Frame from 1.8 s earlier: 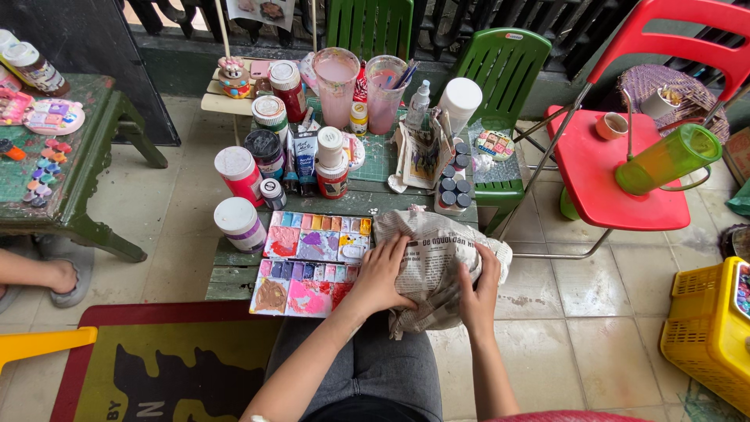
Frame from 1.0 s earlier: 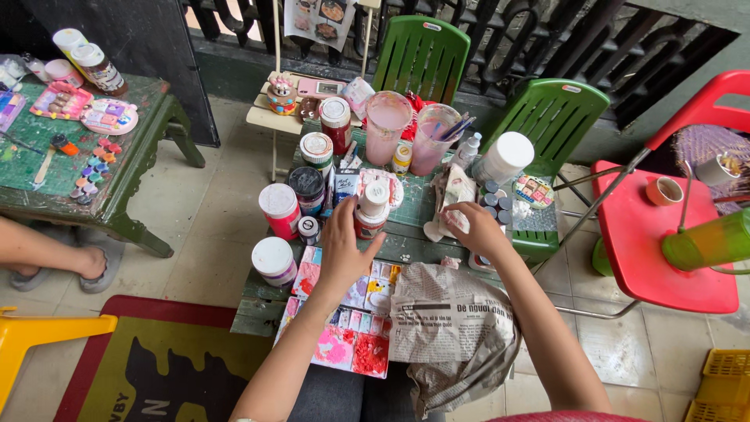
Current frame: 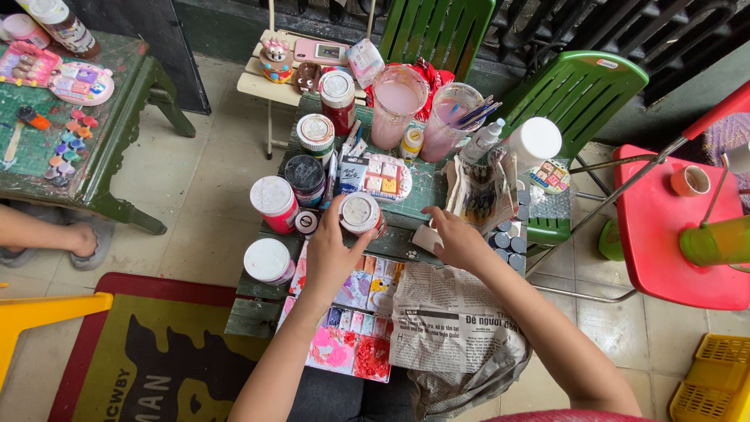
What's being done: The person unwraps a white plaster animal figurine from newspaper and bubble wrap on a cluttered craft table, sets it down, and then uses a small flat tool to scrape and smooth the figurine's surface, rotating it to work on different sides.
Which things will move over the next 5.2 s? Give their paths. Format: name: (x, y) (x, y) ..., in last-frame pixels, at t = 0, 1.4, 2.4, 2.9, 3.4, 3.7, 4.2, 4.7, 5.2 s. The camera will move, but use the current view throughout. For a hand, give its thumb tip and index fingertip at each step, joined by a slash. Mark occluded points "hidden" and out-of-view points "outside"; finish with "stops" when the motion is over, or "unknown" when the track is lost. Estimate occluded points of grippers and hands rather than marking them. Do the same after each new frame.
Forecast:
folding paint palette: (347, 319) (347, 319) (347, 319) (347, 319) (347, 319) (347, 319) (347, 319) (347, 319) (340, 298)
small white bottle: (428, 239) (429, 171) stops
grey plastic packet: hidden hidden hidden (420, 266) (419, 162) (381, 134) (347, 160) (344, 173) (344, 173)
folded paint-stained paper holding tools: (480, 193) (470, 200) (461, 185) (473, 192) stops
left hand: (373, 231)/(345, 196) (377, 240)/(358, 197) (377, 237)/(355, 197) (374, 250)/(346, 207) (368, 249)/(341, 206) (369, 253)/(343, 213) (360, 260)/(338, 222) (343, 270)/(338, 259) (307, 296)/(300, 293)
right hand: (432, 252)/(425, 217) (484, 164)/(508, 141) (436, 229)/(443, 186) (428, 247)/(438, 226) (440, 167)/(443, 147) (385, 143)/(393, 121) (355, 157)/(365, 151) (450, 239)/(455, 214) (470, 336)/(527, 303)

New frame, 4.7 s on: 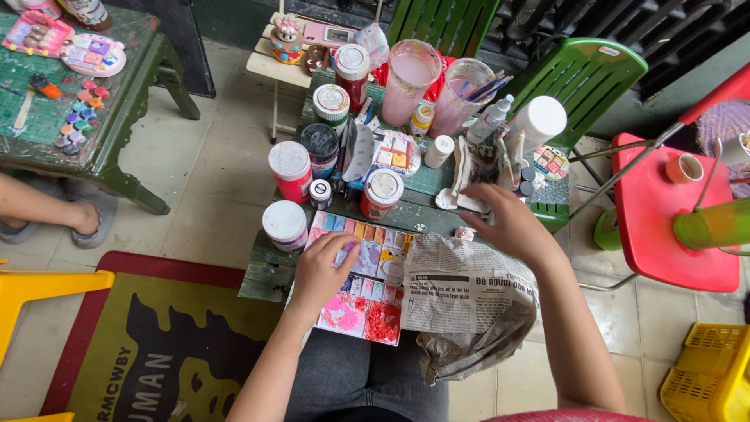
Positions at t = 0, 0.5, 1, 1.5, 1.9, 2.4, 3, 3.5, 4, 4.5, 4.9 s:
newspaper wrapping sheet: (469, 302) (470, 309) (470, 309) (471, 312) (474, 317) (474, 316) (475, 313) (453, 309) (417, 297) (428, 299) (427, 296)
folding paint palette: (357, 281) (355, 276) (355, 265) (341, 261) (293, 154) (317, 144) (322, 153) stops
left hand: (356, 249)/(352, 238) (321, 274)/(315, 271) (294, 280)/(295, 274) (276, 281)/(283, 269) (209, 190)/(221, 181) (287, 191)/(273, 188) (413, 323)/(421, 254) (407, 317)/(403, 256) (344, 283)/(346, 245) (425, 320)/(417, 253) (400, 302)/(407, 258)
right hand: (462, 218)/(466, 194) (479, 314)/(533, 280) (482, 300)/(532, 276) (479, 302)/(529, 279) (478, 302)/(526, 278) (477, 303)/(527, 279) (486, 302)/(526, 281) (464, 297)/(495, 279) (438, 291)/(468, 262) (442, 307)/(472, 268) (405, 305)/(435, 262)

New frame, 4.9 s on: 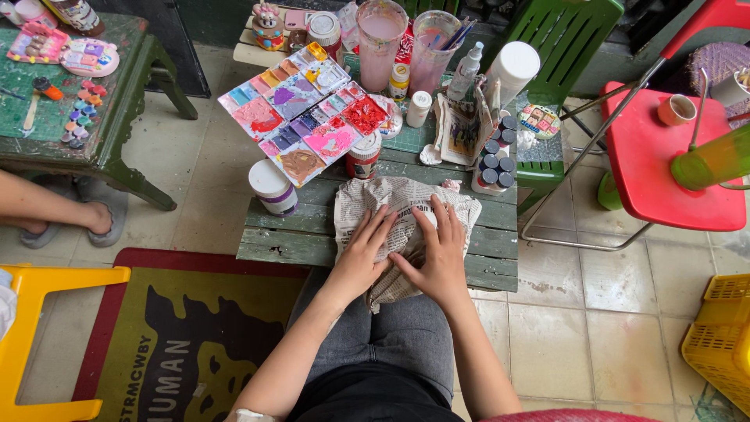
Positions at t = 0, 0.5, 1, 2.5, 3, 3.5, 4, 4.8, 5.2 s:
newspaper wrapping sheet: (405, 230) (402, 230) (406, 237) (425, 225) (423, 215) (429, 213) (424, 200) (434, 204) (432, 180)
clear bubble wrap: hidden hidden hidden hidden (401, 293) (405, 285) (411, 259) (405, 262) (403, 254)
left hand: (393, 259)/(394, 213) (385, 246)/(394, 226) (390, 238)/(388, 221) (409, 255)/(419, 208) (411, 254)/(411, 215) (415, 258)/(412, 205) (420, 259)/(412, 212) (398, 272)/(395, 227) (392, 274)/(389, 237)
right hand: (395, 257)/(418, 209) (423, 254)/(440, 219) (448, 229)/(454, 220) (476, 207)/(470, 203) (409, 265)/(428, 235) (437, 243)/(450, 206) (480, 232)/(486, 220) (491, 221)/(496, 206) (497, 167)/(500, 160)

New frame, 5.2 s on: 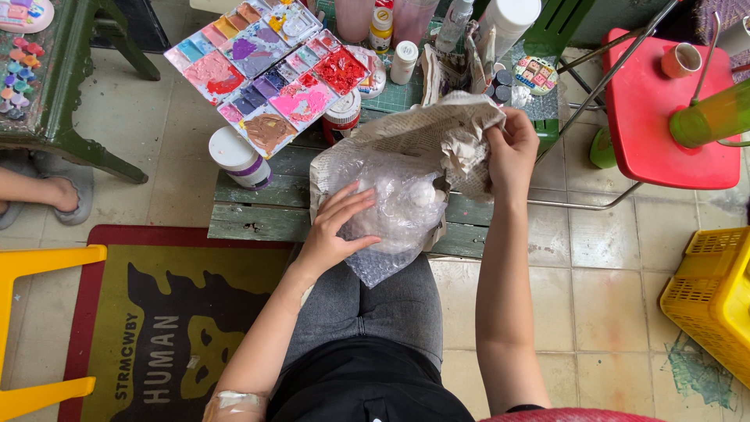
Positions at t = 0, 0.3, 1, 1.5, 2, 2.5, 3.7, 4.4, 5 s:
newspaper wrapping sheet: (420, 138) (399, 126) (417, 142) (432, 146) (439, 152) (439, 152) (439, 152) (453, 169) (379, 208)
clear bubble wrap: (389, 220) (388, 220) (372, 218) (376, 218) (371, 228) (367, 222) (371, 224) (376, 242) (295, 265)
white plaster animal figurine: (396, 205) (396, 201) (387, 214) (389, 214) (389, 220) (391, 215) (415, 219) (445, 240) (503, 232)
left hand: (378, 241)/(373, 203) (369, 239)/(368, 220) (338, 213)/(336, 203) (371, 217)/(366, 169) (368, 219)/(360, 181) (361, 230)/(349, 180) (356, 205)/(349, 186) (355, 214)/(341, 189) (274, 233)/(254, 201)
right hand: (489, 122)/(493, 114) (455, 108)/(458, 97) (445, 167)/(444, 160) (438, 199)/(436, 191) (431, 221)/(441, 205) (384, 248)/(426, 190) (403, 234)/(448, 200) (436, 256)/(495, 223) (521, 258)/(566, 226)

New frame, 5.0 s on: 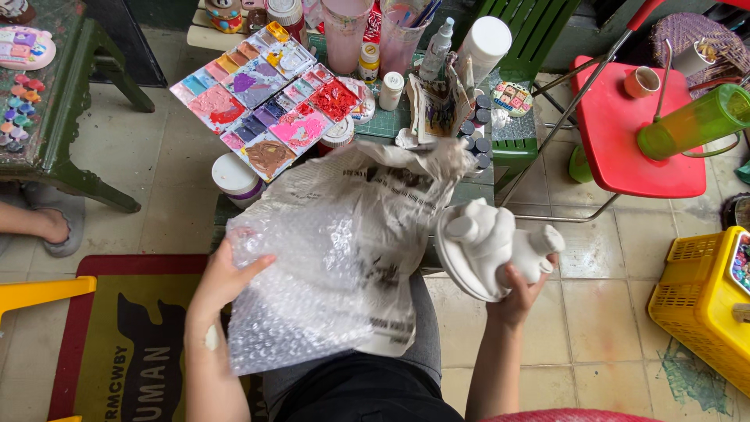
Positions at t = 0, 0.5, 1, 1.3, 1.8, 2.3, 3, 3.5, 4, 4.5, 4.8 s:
newspaper wrapping sheet: (375, 229) (365, 224) (381, 215) (364, 192) (372, 177) (372, 177) (372, 177) (372, 177) (401, 288) (428, 227) (447, 256)
clear bubble wrap: (295, 287) (280, 288) (330, 277) (326, 280) (344, 293) (344, 293) (344, 293) (344, 293) (350, 301) (413, 297) (471, 284)
white plaster animal figurine: (492, 246) (508, 221) (484, 205) (410, 223) (392, 233) (378, 216) (367, 201) (376, 202) (376, 224) (335, 217) (344, 208)
left hand: (272, 257)/(252, 227) (261, 261)/(248, 227) (315, 248)/(307, 215) (320, 243)/(286, 199) (367, 225)/(373, 193) (368, 266)/(362, 195) (353, 243)/(343, 185) (359, 242)/(353, 186) (346, 232)/(365, 215) (337, 244)/(299, 202) (334, 239)/(318, 187)
right hand: (510, 271)/(550, 238) (522, 244)/(567, 218) (509, 230)/(522, 189) (428, 236)/(456, 198) (397, 253)/(433, 208) (395, 223)/(420, 189) (375, 256)/(411, 194) (369, 260)/(398, 200) (381, 251)/(388, 220) (451, 265)/(457, 245) (506, 274)/(512, 262)

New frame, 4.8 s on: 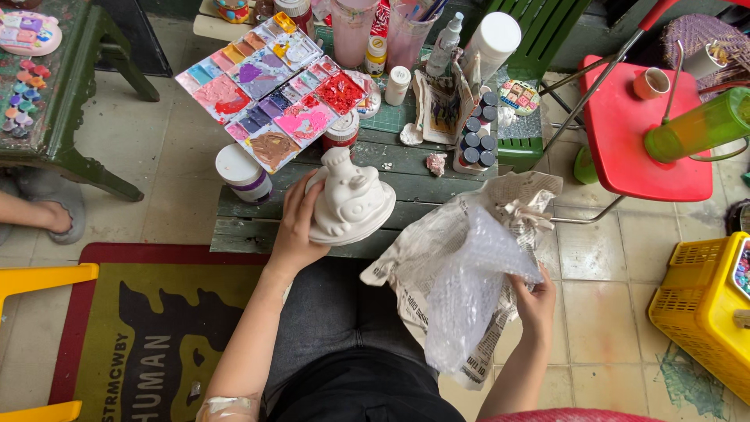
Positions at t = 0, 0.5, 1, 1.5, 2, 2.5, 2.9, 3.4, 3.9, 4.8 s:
newspaper wrapping sheet: (451, 252) (498, 260) (507, 256) (502, 256) (513, 256) (523, 257) (512, 267) (491, 268) (466, 255) (466, 266)
clear bubble wrap: (475, 281) (483, 254) (491, 253) (497, 248) (504, 249) (516, 254) (529, 242) (484, 243) (459, 229) (471, 228)
white plaster animal figurine: (349, 202) (373, 198) (376, 210) (372, 211) (368, 197) (362, 197) stops
left hand: (338, 232)/(323, 180) (347, 223)/(365, 183) (377, 260)/(354, 197) (371, 268)/(324, 201) (361, 211)/(324, 175) (350, 212)/(321, 166) (376, 240)/(358, 209) (406, 274)/(405, 246) (462, 296)/(455, 257) (432, 261)/(444, 239)
right hand: (509, 272)/(516, 261) (523, 266)/(540, 262) (531, 263)/(549, 259) (537, 259)/(548, 255) (542, 266)/(554, 261) (552, 273)/(565, 267) (563, 271)/(581, 261) (531, 266)/(555, 256) (473, 308)/(473, 299) (476, 282)/(490, 225)

